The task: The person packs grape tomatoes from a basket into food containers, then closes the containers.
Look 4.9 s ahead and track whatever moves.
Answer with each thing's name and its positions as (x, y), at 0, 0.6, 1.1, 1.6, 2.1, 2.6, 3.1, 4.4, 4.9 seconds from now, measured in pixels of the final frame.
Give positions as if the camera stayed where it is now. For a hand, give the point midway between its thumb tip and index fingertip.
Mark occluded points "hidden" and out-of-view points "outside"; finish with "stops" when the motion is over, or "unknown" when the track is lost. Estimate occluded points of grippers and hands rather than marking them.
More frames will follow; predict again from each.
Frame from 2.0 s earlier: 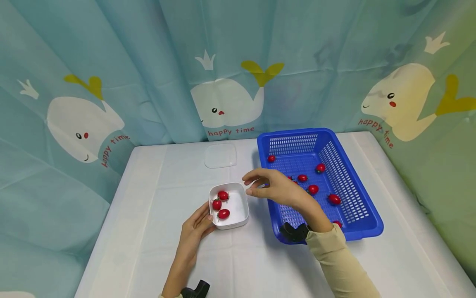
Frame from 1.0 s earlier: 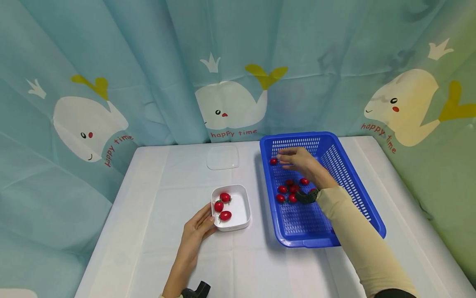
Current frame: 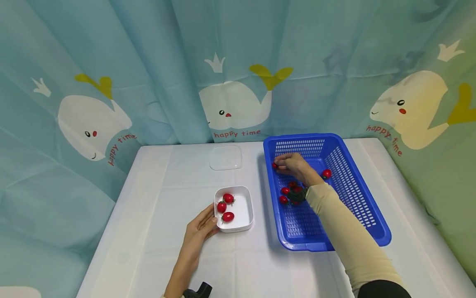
small red grape tomato: (275, 166) (279, 163) (272, 161) (250, 173) (238, 192) (231, 199) (230, 208) stops
right hand: (275, 163) (280, 160) (272, 157) (248, 169) (233, 189) (230, 199) (232, 208) (243, 193) (260, 180)

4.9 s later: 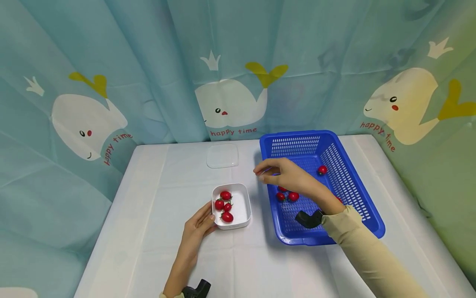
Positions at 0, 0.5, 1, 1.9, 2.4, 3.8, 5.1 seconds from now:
red grape tomato: (282, 189) (282, 189) (282, 189) (282, 189) (282, 187) (282, 179) (261, 177)
right hand: (257, 177) (272, 171) (280, 172) (283, 184) (283, 187) (282, 183) (261, 183)

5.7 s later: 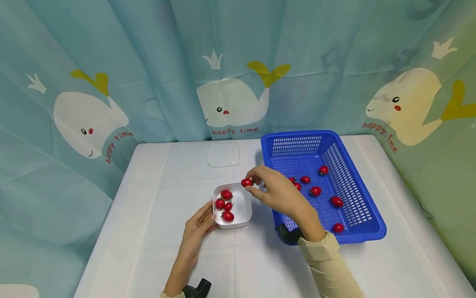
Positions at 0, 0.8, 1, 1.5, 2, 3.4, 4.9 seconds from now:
red grape tomato: (246, 182) (231, 194) (227, 197) (222, 203) hidden (221, 214) (221, 214)
right hand: (246, 186) (229, 197) (226, 200) (222, 207) (221, 210) (221, 210) (280, 181)

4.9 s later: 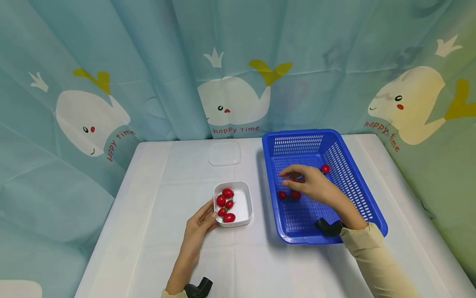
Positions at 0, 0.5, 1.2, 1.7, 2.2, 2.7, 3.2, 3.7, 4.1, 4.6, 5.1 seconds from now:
red grape tomato: (295, 195) (295, 195) (295, 195) (295, 196) (295, 195) (297, 187) (296, 185) (290, 185) (280, 185) (263, 182) (243, 185)
right hand: (281, 180) (291, 185) (297, 196) (296, 198) (296, 198) (298, 190) (298, 187) (292, 184) (281, 183) (266, 180) (246, 183)

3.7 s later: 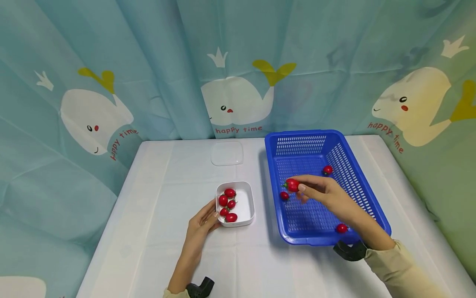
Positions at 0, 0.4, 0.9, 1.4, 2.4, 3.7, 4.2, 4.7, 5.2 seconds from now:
red grape tomato: (293, 185) (283, 185) (265, 182) (245, 185) (231, 199) hidden hidden (236, 211) (236, 211)
right hand: (295, 185) (284, 184) (269, 180) (248, 183) (232, 200) (232, 208) (232, 205) (250, 196) (283, 178)

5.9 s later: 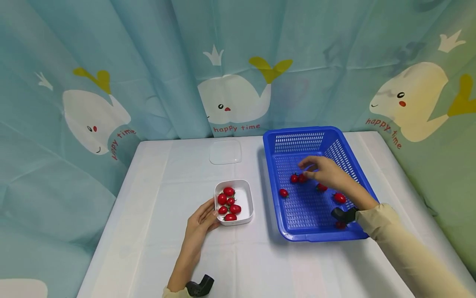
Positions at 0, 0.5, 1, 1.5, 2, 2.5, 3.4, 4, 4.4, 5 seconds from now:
red grape tomato: (302, 178) (302, 178) (302, 181) (303, 181) (304, 177) (301, 171) (282, 173) (262, 180) (249, 183) (236, 190)
right hand: (301, 171) (304, 176) (302, 180) (303, 182) (304, 179) (301, 173) (282, 175) (262, 182) (249, 186) (236, 191)

